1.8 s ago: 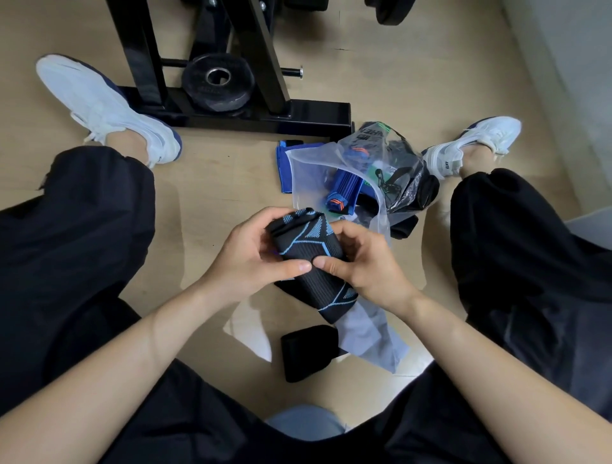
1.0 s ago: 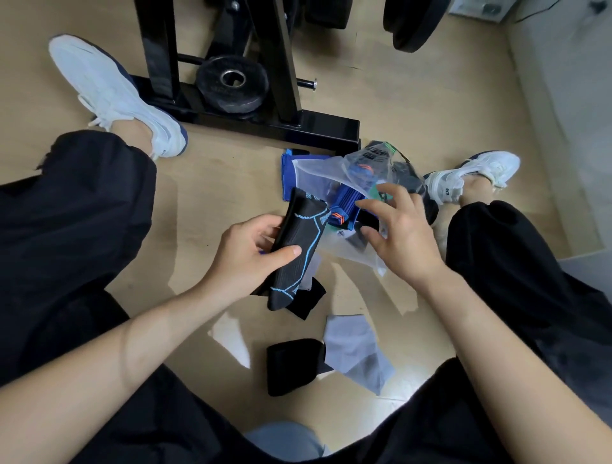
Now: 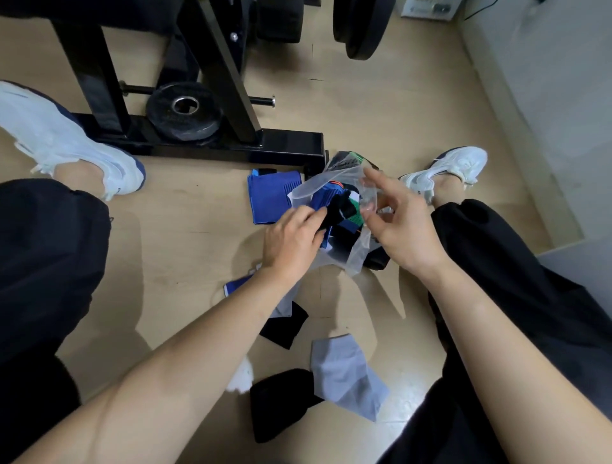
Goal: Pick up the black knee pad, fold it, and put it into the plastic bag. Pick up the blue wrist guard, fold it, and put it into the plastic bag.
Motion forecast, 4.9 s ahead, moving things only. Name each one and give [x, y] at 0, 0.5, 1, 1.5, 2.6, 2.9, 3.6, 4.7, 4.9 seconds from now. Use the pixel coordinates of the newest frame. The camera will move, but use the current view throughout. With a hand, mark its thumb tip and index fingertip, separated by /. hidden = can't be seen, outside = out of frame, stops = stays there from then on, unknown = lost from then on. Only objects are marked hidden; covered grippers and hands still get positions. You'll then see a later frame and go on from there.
black knee pad with light blue lines: [335, 210] [340, 215] [342, 212] [296, 239] stops
blue wrist guard with white trim: [237, 285] [237, 285] [237, 285] [237, 285] [258, 311] [281, 302] [266, 288] [273, 284] [268, 285]
clear plastic zip bag: [342, 210] [338, 213] [334, 211] [329, 217] [325, 211] stops
left hand: [317, 233]/[320, 210] [340, 231]/[330, 206] [340, 232]/[337, 206] [303, 262]/[307, 255] [250, 295]/[246, 301] [266, 305]/[264, 306] [260, 272]/[257, 272] [264, 281]/[273, 263] [261, 284]/[271, 267]
right hand: [368, 207]/[367, 167] [369, 218]/[368, 180] [367, 218]/[364, 178] [348, 241]/[335, 209] [271, 305]/[267, 277] [290, 276]/[290, 275] [286, 282]/[291, 278] [294, 282]/[296, 269] [293, 280]/[291, 271]

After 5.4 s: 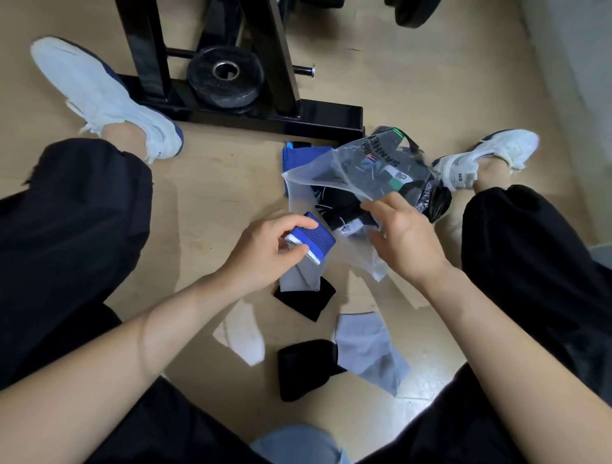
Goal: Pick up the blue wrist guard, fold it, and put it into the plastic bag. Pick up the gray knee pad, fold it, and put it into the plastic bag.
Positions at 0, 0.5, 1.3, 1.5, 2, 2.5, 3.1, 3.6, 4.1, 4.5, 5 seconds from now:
blue wrist guard with white trim: [312, 237] [365, 214] [361, 231] stops
gray knee pad: [300, 276] [300, 276] [309, 265] [305, 271] [294, 305] [305, 278] [332, 243] [322, 247] [326, 273] [336, 264] [321, 291]
clear plastic zip bag: [358, 191] [373, 184] [361, 195] [363, 197] [371, 187] stops
left hand: [301, 246]/[314, 226] [357, 229]/[361, 202] [308, 280]/[310, 267] [307, 296]/[311, 275] [301, 279]/[298, 275] [274, 266]/[251, 266] [258, 222]/[260, 221] [293, 233]/[291, 228] [317, 270]/[321, 247] [321, 278]/[336, 253] [309, 291]/[323, 262]
right hand: [378, 232]/[367, 204] [398, 220]/[382, 182] [375, 234]/[364, 207] [366, 239]/[358, 217] [314, 298]/[315, 276] [329, 255]/[335, 257] [383, 212]/[390, 216] [341, 244]/[338, 240] [326, 273]/[322, 253] [329, 272]/[331, 253] [336, 298]/[326, 281]

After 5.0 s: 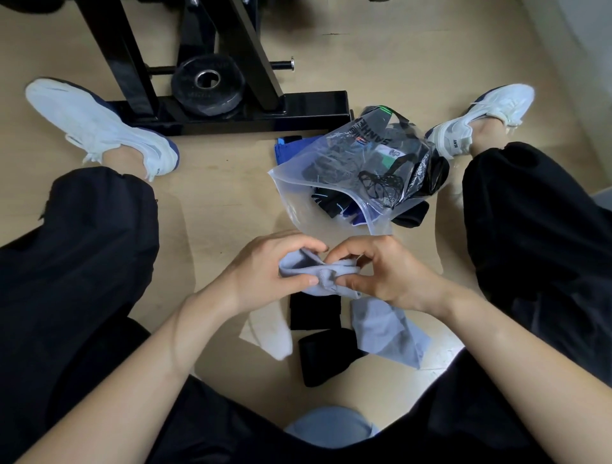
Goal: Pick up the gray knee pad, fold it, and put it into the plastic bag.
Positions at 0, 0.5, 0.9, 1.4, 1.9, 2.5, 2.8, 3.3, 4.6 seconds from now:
gray knee pad: [320, 275] [316, 272] [316, 265] [326, 262] [330, 255] [304, 246] [297, 236] [304, 224] [371, 171]
left hand: [313, 278]/[322, 248] [295, 243]/[292, 235] [302, 244]/[297, 223] [326, 261]/[325, 248] [322, 260]/[327, 233] [303, 265]/[311, 233] [297, 254]/[302, 223] [302, 241]/[309, 210] [369, 197]/[374, 173]
right hand: [339, 280]/[328, 266] [343, 262]/[329, 242] [340, 265]/[327, 241] [334, 258]/[330, 232] [350, 240]/[343, 223] [359, 228]/[348, 207] [369, 201]/[345, 181] [377, 197]/[349, 184] [388, 186]/[379, 147]

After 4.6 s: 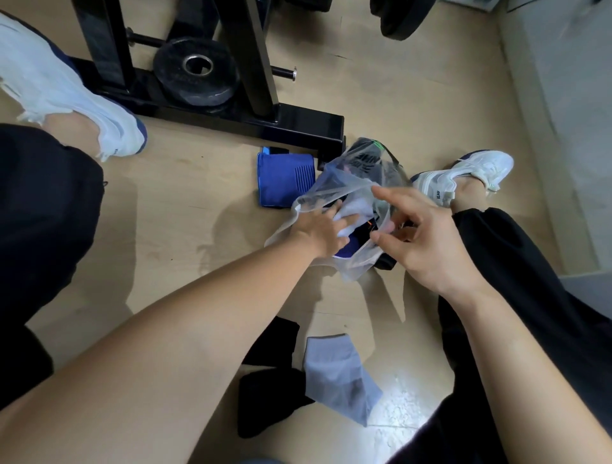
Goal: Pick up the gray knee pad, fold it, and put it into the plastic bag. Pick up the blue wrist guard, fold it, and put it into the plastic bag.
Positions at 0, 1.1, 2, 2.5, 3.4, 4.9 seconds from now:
gray knee pad: [355, 207] [347, 223] stops
blue wrist guard with orange stripe: [286, 178] [284, 169] [210, 302] [222, 318] [280, 337] [252, 355]
clear plastic zip bag: [344, 206] [340, 207] [345, 220] stops
left hand: [348, 233]/[357, 209] [266, 209]/[276, 186] [222, 259]/[206, 260] [186, 245]/[196, 253] [266, 319]/[272, 301] [259, 295]/[245, 284]
right hand: [374, 233]/[372, 190] [348, 256]/[343, 237] [296, 274]/[296, 239] [308, 331]/[309, 331] [310, 305]/[309, 293] [294, 351]/[271, 307]

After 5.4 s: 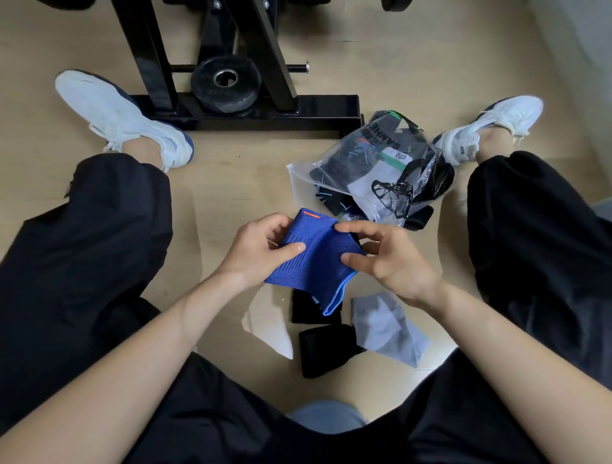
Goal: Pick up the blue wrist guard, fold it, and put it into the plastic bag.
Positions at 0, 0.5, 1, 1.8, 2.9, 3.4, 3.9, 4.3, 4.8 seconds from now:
blue wrist guard with orange stripe: [315, 258] [330, 263] [329, 260] [313, 232] [303, 243] [301, 228] [353, 194] [366, 181] [358, 181]
clear plastic zip bag: [367, 174] [367, 174] [367, 174] [367, 174] [367, 174] [364, 175] [375, 165] [370, 168] [368, 170]
left hand: [304, 248]/[297, 237] [326, 266]/[332, 247] [333, 271]/[329, 220] [320, 239]/[291, 194] [302, 265]/[311, 223] [301, 254]/[310, 210] [350, 220]/[360, 183] [366, 216]/[367, 181] [377, 207]/[369, 184]
right hand: [344, 258]/[338, 230] [349, 233]/[340, 229] [360, 237]/[352, 218] [310, 263]/[324, 213] [363, 227]/[360, 206] [384, 191]/[365, 172] [389, 195]/[368, 158] [392, 190]/[381, 144] [390, 193]/[375, 148]

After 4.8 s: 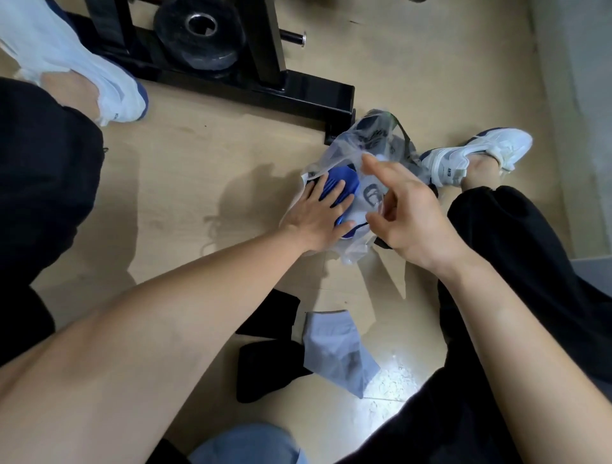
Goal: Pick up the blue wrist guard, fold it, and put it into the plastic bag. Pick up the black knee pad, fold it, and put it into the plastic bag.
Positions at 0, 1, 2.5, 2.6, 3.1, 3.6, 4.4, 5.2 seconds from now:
blue wrist guard with orange stripe: [338, 188] [314, 202] stops
plain black knee pad: [272, 316] [271, 315] [305, 313] [303, 310] [299, 259] [281, 247] [291, 249] [283, 284]
clear plastic zip bag: [354, 184] [361, 198] [360, 180] stops
left hand: [353, 220]/[348, 192] [276, 316]/[280, 287] [282, 301]/[278, 286] [274, 301]/[269, 290] [238, 236]/[232, 240] [261, 233]/[261, 232] [274, 253]/[298, 245] [270, 268]/[269, 254]
right hand: [372, 214]/[366, 157] [341, 261]/[335, 243] [304, 304]/[295, 299] [307, 300]/[297, 293] [357, 245]/[351, 230] [311, 258]/[305, 232] [292, 258]/[296, 229] [308, 272]/[289, 251]

